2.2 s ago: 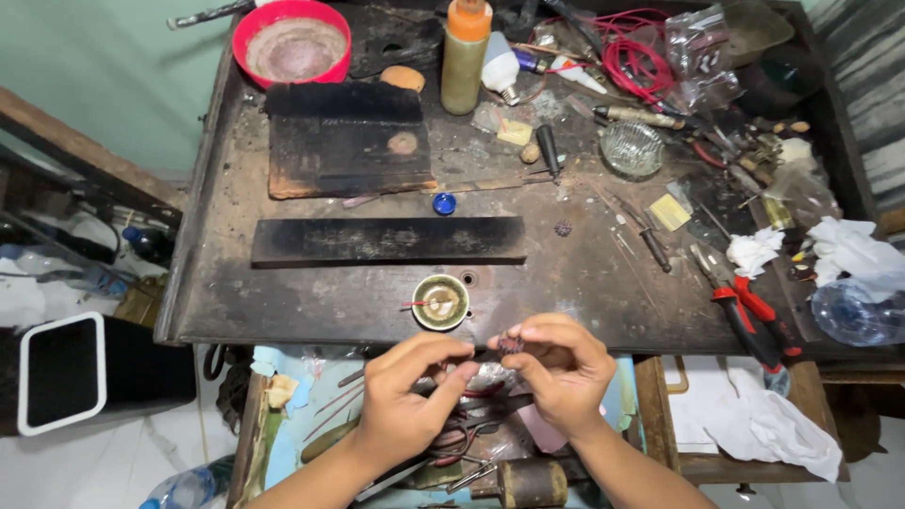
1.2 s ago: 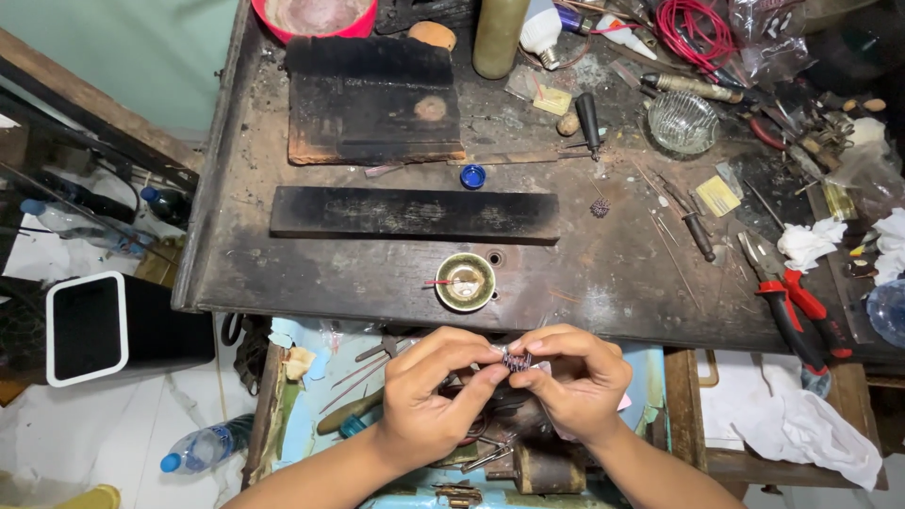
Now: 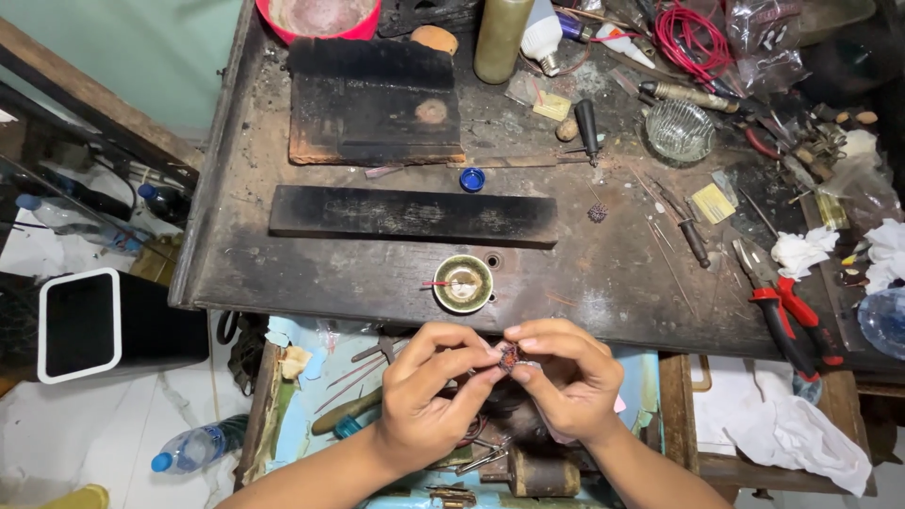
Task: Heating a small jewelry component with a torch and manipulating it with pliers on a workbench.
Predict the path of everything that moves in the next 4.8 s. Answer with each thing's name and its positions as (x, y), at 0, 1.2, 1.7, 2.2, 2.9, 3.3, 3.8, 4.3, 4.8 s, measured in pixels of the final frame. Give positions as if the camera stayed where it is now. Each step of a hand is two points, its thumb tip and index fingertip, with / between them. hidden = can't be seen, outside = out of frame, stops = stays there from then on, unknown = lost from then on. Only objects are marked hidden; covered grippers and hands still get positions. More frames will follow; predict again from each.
small copper-colored wire jewelry piece: (509, 358) (505, 367) (505, 366) (511, 359) (512, 369) (540, 328) (582, 285) (573, 297) (569, 307)
left hand: (495, 366)/(493, 355) (511, 381)/(482, 365) (511, 381)/(485, 362) (509, 381)/(498, 350) (496, 373)/(498, 357) (475, 351)/(470, 327) (430, 386)/(453, 387) (433, 386)/(453, 367) (437, 396)/(466, 370)
right hand: (516, 365)/(522, 346) (527, 374)/(513, 349) (527, 371)/(525, 354) (522, 372)/(543, 347) (520, 383)/(545, 355) (545, 344)/(561, 318) (575, 304)/(594, 279) (571, 313)/(584, 286) (570, 322)/(576, 296)

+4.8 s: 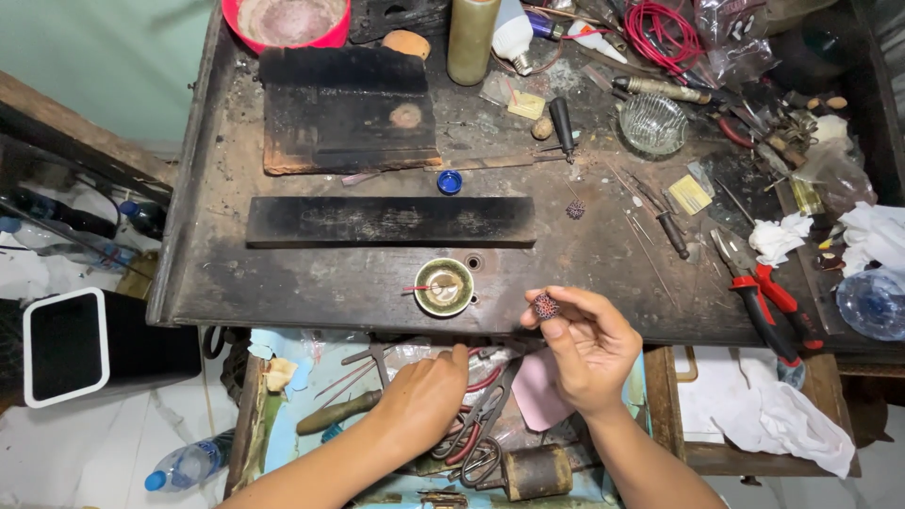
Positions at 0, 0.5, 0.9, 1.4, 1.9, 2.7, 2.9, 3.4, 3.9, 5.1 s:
small pliers with thin red handles: (481, 380) (480, 379) (468, 372) (503, 377) (494, 453) (481, 392) (467, 397) hidden hidden (495, 415)
dark metal shears with loop handles: (485, 411) (485, 411) (485, 411) (485, 411) (485, 411) (485, 411) (485, 411) (503, 416) stops
left hand: (424, 401)/(452, 374) (473, 397)/(460, 402) (471, 389)/(480, 366) (482, 424)/(514, 391) (511, 402)/(534, 432) (486, 398)/(477, 392) (452, 391)/(457, 384) (461, 423)/(468, 420) (436, 424)/(461, 417) (498, 403)/(499, 397)

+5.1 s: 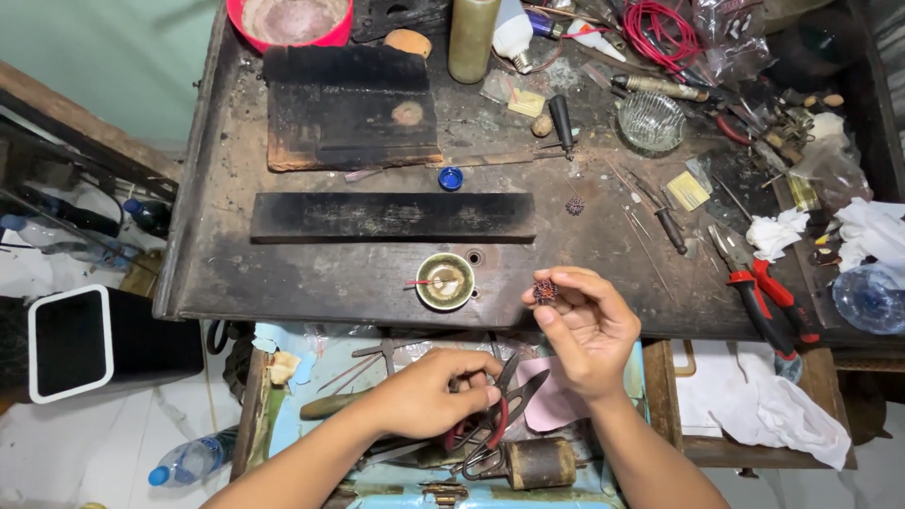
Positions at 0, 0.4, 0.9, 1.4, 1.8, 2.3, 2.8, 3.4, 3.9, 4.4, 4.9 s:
small copper-colored wire jewelry piece: (544, 291) (540, 293) (522, 308) (512, 318) (508, 326) (506, 333) (504, 338) stops
small pliers with thin red handles: (496, 406) (461, 350) (461, 348) (475, 349) (473, 347) (472, 348) (471, 352) stops
left hand: (499, 393)/(500, 388) (461, 346)/(471, 352) (474, 342)/(488, 328) (481, 354)/(502, 333) (475, 355)/(486, 329) (475, 355)/(487, 336) (472, 356)/(484, 340) (476, 363)/(483, 365) (476, 368)/(483, 368) (477, 367)/(484, 371) (477, 363)/(488, 360)
right hand: (540, 308)/(553, 282) (535, 313)/(548, 286) (521, 328)/(530, 299) (508, 337)/(519, 312) (498, 346)/(515, 318) (497, 351)/(515, 327) (496, 355)/(513, 336) (499, 357)/(512, 336) (499, 358)/(509, 340) (498, 358)/(506, 338) (498, 353)/(504, 333)

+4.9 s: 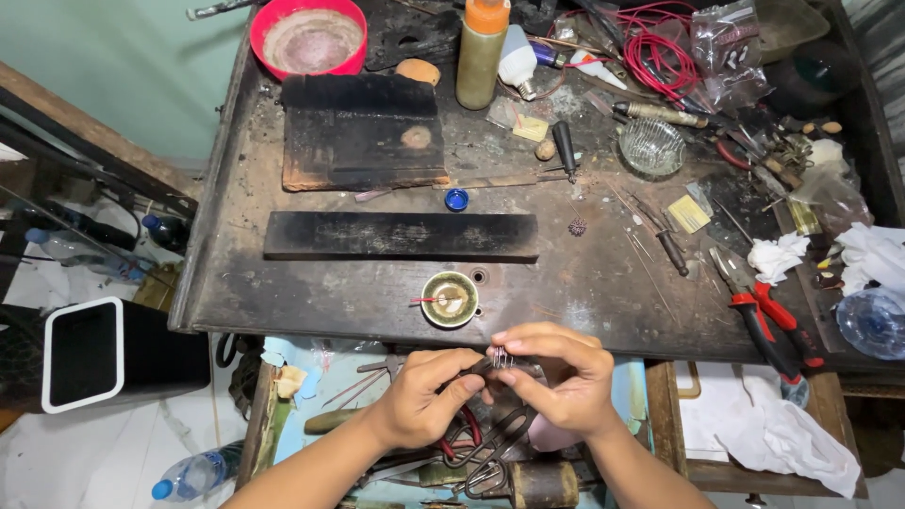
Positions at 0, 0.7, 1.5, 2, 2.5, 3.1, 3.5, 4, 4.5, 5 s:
small copper-colored wire jewelry piece: (502, 358) (512, 341) (506, 342) (503, 347) (506, 345) (507, 344) (510, 340) (509, 347) (504, 352) (503, 356)
right hand: (501, 370)/(507, 351) (514, 361)/(523, 332) (510, 349)/(511, 332) (508, 352)/(510, 336) (509, 351)/(513, 335) (508, 356)/(516, 336) (511, 353)/(523, 336) (507, 363)/(522, 343) (503, 369)/(512, 347) (502, 371)/(513, 349)

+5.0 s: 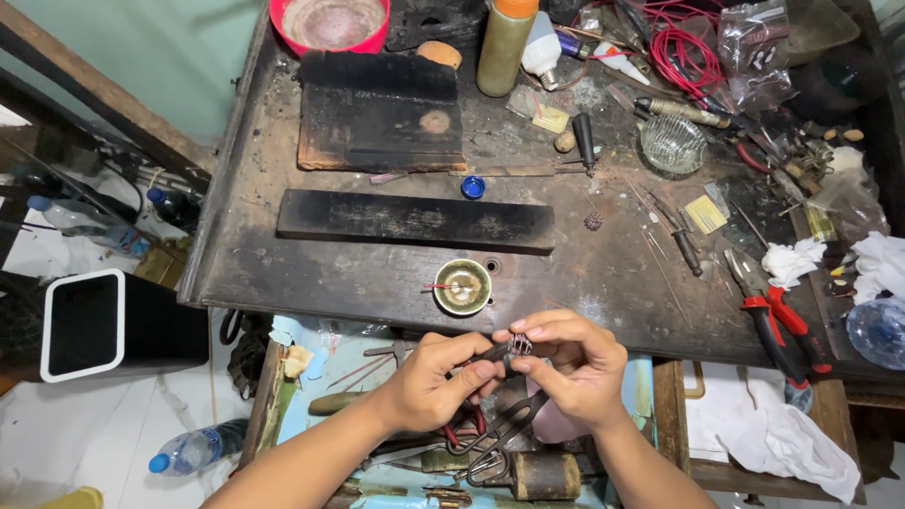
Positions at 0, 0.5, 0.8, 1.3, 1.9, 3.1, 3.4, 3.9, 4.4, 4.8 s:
small copper-colored wire jewelry piece: (519, 345) (532, 321) (529, 322) (520, 331) (517, 335) (517, 340) (520, 340) (519, 345) stops
left hand: (493, 365)/(495, 377) (498, 366)/(510, 376) (497, 360)/(508, 367) (491, 355)/(502, 356) (491, 354)/(502, 358) (491, 360)/(500, 369) (492, 363)/(500, 372) (491, 368)/(490, 382) (493, 369)/(503, 373) (492, 369)/(491, 384)
right hand: (517, 360)/(530, 338) (544, 334)/(548, 321) (534, 339)/(542, 320) (522, 347)/(531, 328) (515, 348)/(528, 333) (519, 351)/(530, 340) (522, 350)/(531, 340) (524, 359)/(528, 339) stops

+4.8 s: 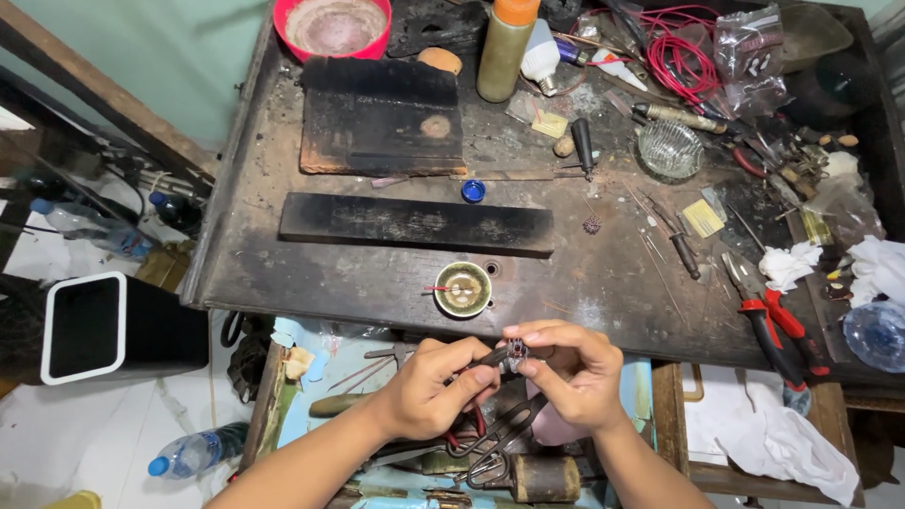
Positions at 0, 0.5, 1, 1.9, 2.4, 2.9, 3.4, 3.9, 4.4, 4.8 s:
small copper-colored wire jewelry piece: (516, 349) (521, 340) (522, 340) (515, 343) (510, 352) (510, 358) (510, 359) (531, 318) (525, 319) (522, 326)
small pliers with thin red handles: (481, 366) (481, 361) (483, 367) (496, 380) (493, 383) (491, 382) (491, 383) (484, 368) (478, 351) (479, 354)
left hand: (490, 371)/(490, 386) (491, 369)/(501, 374) (493, 374)/(504, 373) (503, 387)/(514, 395) (502, 388)/(512, 400) (498, 387)/(503, 400) (499, 386)/(499, 404) (495, 374)/(504, 382) (489, 355)/(501, 365) (491, 357)/(501, 365)
right hand: (520, 361)/(525, 343) (523, 358)/(535, 339) (519, 353)/(539, 341) (524, 359)/(534, 344) (522, 361)/(528, 352) (522, 358)/(525, 356) (522, 358)/(524, 357) (526, 337)/(546, 308) (524, 334)/(534, 315) (531, 332)/(522, 316)

